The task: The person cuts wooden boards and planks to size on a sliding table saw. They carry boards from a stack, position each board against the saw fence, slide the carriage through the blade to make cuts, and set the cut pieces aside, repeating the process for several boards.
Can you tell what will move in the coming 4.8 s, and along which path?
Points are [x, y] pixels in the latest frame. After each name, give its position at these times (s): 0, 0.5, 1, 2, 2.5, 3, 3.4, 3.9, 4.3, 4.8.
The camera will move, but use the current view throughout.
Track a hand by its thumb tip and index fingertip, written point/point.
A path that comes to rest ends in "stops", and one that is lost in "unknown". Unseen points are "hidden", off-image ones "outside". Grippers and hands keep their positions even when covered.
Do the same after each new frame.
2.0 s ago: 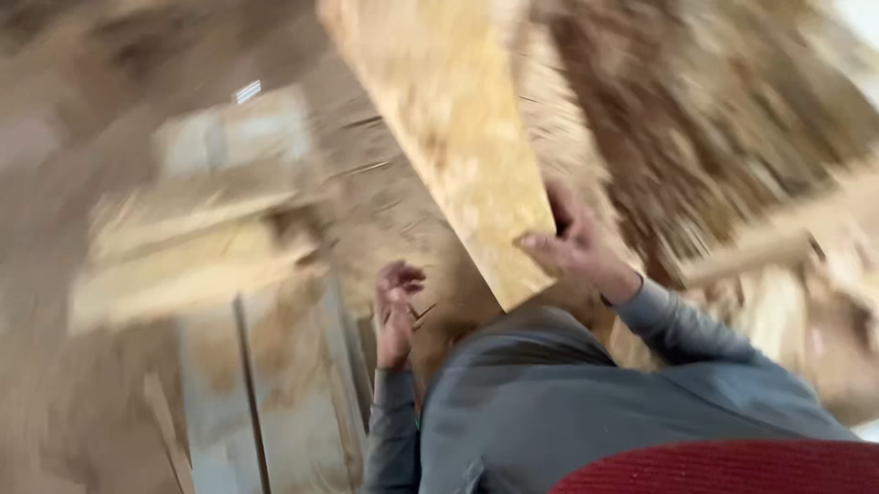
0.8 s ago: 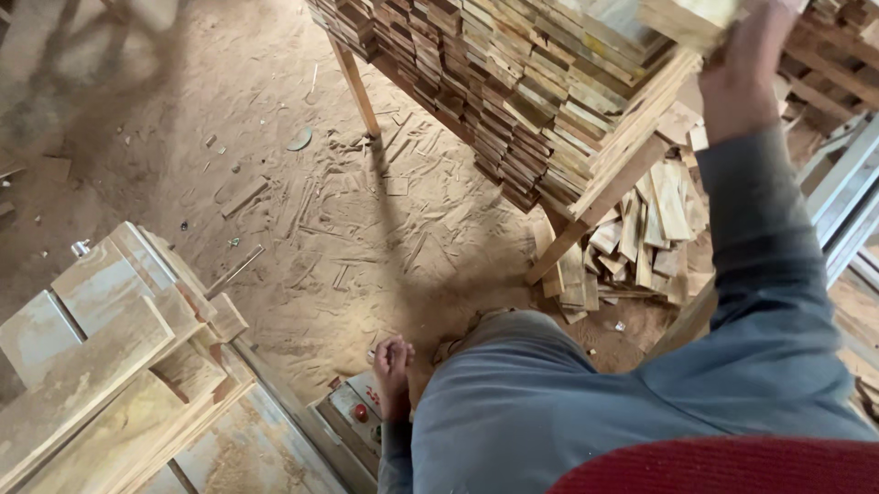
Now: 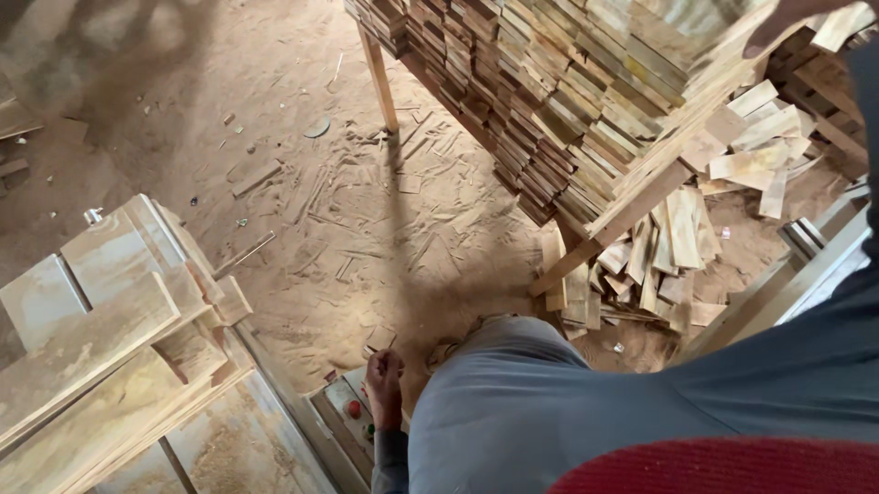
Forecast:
pale wooden board: hidden hidden hidden [590, 268] [616, 286] [601, 260] [613, 257] [675, 247] [646, 211] [649, 209]
left hand: [393, 349]/[396, 348] [422, 348]/[416, 346] [408, 363]/[402, 361] [558, 292]/[559, 281] [504, 283]/[507, 280] [432, 288]/[422, 289] [443, 299]/[434, 297] [435, 292]/[425, 296] [435, 276]/[427, 283] [457, 247]/[451, 251]

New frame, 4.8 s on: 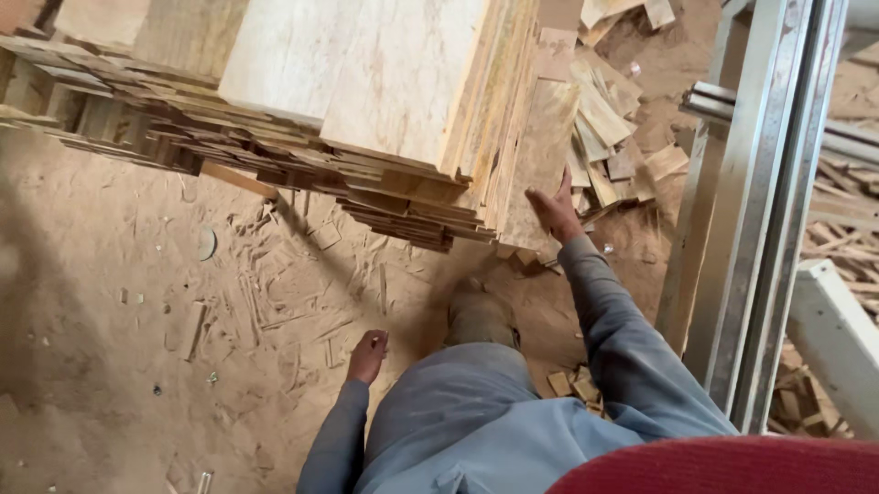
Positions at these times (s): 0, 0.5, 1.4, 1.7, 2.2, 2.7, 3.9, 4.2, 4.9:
left hand: [391, 326]/[390, 327] [400, 342]/[396, 351] [352, 405]/[360, 414] outside outside outside outside outside outside
right hand: [525, 184]/[559, 151] [524, 180]/[539, 159] [395, 288]/[396, 270] [333, 370]/[323, 358] outside outside outside outside outside

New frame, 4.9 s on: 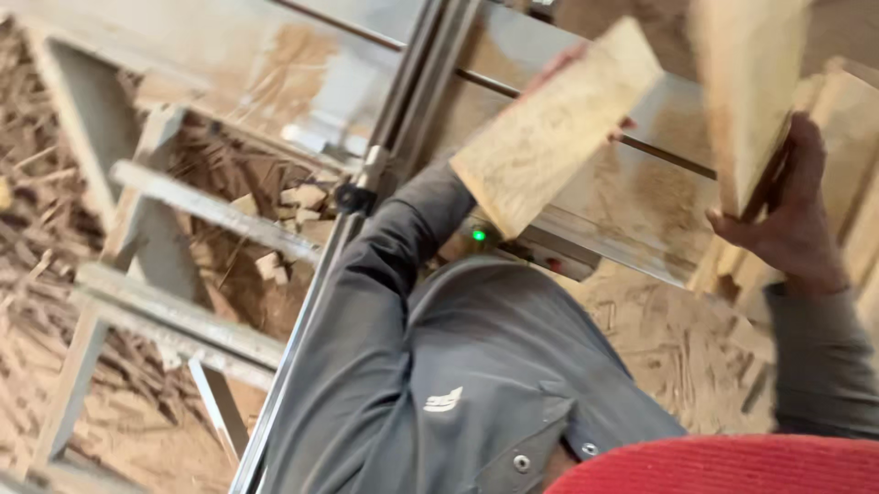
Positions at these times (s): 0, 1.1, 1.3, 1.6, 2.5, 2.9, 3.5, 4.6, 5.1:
pair of yellowish wooden boards: [563, 126] outside outside [404, 35] [424, 77] [431, 40] [402, 44] [398, 81] [398, 82]
metal flip stop: [323, 145] [323, 145] [323, 145] [323, 145] [323, 145] [323, 145] [309, 130] [246, 53] [246, 53]
left hand: [579, 57]/[607, 57] outside [349, 37]/[344, 1] [373, 83]/[368, 50] [378, 131]/[365, 111] [389, 118]/[373, 109] [346, 167]/[331, 137] [337, 168]/[341, 146] [343, 165]/[341, 143]
right hand: [708, 221]/[780, 125] outside outside outside outside [445, 1]/outside [422, 88]/[394, 58] unknown

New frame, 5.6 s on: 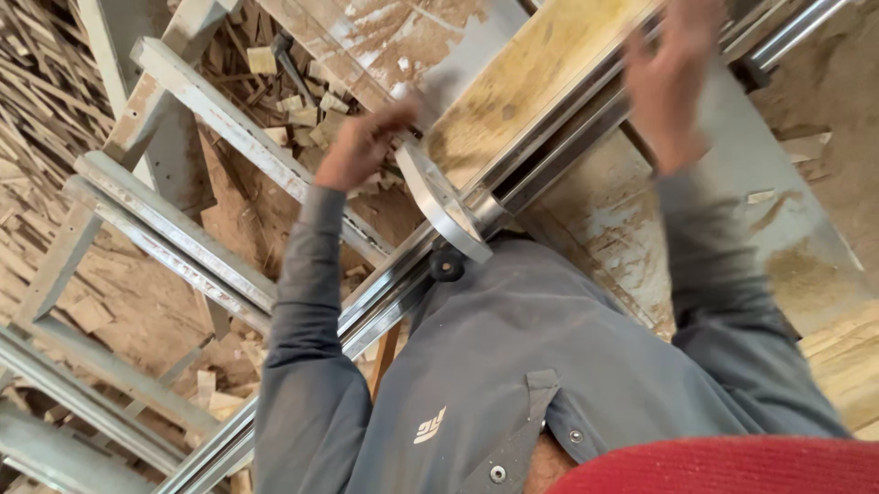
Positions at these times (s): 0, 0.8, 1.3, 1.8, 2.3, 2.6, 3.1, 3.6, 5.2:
pair of yellowish wooden boards: [529, 85] [535, 23] outside outside outside outside outside outside [552, 11]
sliding saw carriage with metal fence: [597, 123] [592, 80] outside outside outside [540, 5] [580, 56] [591, 73] [602, 75]
left hand: [396, 127]/[418, 100] [497, 40]/[479, 21] outside outside outside outside outside outside [500, 48]/[485, 20]
right hand: [633, 19]/outside [474, 137]/[476, 127] [387, 37]/[397, 40] outside [390, 27]/[388, 11] [433, 56]/[435, 54] outside outside unknown

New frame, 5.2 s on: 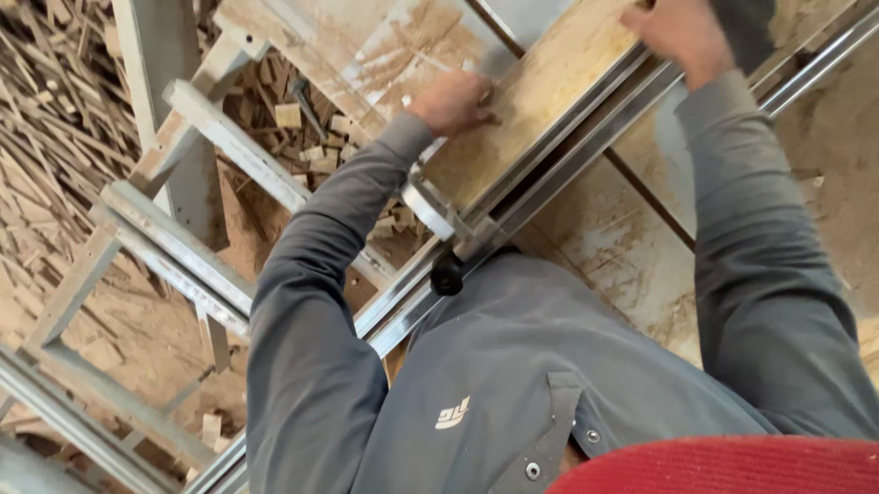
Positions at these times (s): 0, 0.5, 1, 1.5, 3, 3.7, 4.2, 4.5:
pair of yellowish wooden boards: [543, 99] [537, 92] [529, 82] [535, 71] [533, 72] [524, 80] [520, 78] [513, 71]
sliding saw carriage with metal fence: [588, 144] [589, 139] [584, 133] [584, 133] [584, 133] [577, 129] [575, 123] [569, 118]
left hand: [501, 124]/[487, 101] [494, 120]/[476, 108] [490, 114]/[474, 98] [492, 119]/[477, 103] [492, 115]/[477, 91] [477, 115]/[460, 89] [476, 100]/[460, 80] [473, 93]/[456, 74]

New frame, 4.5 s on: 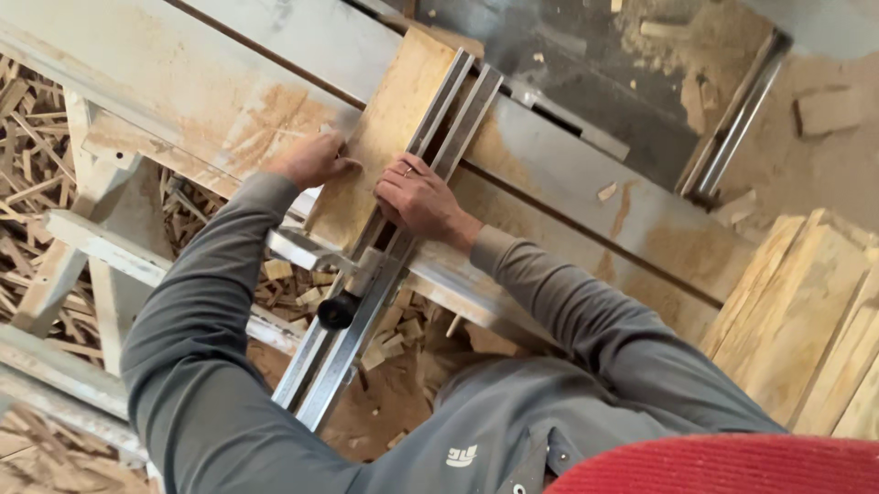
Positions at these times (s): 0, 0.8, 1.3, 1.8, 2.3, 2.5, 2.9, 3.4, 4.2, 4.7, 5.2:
pair of yellowish wooden boards: [383, 137] [379, 141] [362, 88] [545, 242] [608, 275] [633, 281] stops
pair of tan wooden boards: [803, 316] [803, 316] [803, 316] [803, 316] [803, 316] [804, 352] [825, 406] [801, 431] outside [835, 379] [687, 304]
sliding saw carriage with metal fence: [444, 162] [435, 165] [438, 163] [461, 182] stops
left hand: [361, 166]/[343, 154] [369, 165]/[347, 138] [338, 116]/[341, 105] [519, 237]/[514, 230] [578, 281]/[565, 248] [604, 291]/[593, 253] [704, 370]/[716, 315] [724, 370]/[716, 321] [681, 340]/[759, 275] [649, 335]/[727, 250] [665, 235]/[676, 230]
right hand: [380, 198]/[381, 194] [379, 195]/[378, 196] [422, 233]/[425, 220] [624, 391]/[631, 393] [665, 366]/[742, 374] [678, 373]/[754, 376] [739, 431]/[709, 405] [648, 444]/[669, 409] [680, 426]/[731, 390] [714, 412]/[745, 370] [650, 313]/[663, 278]

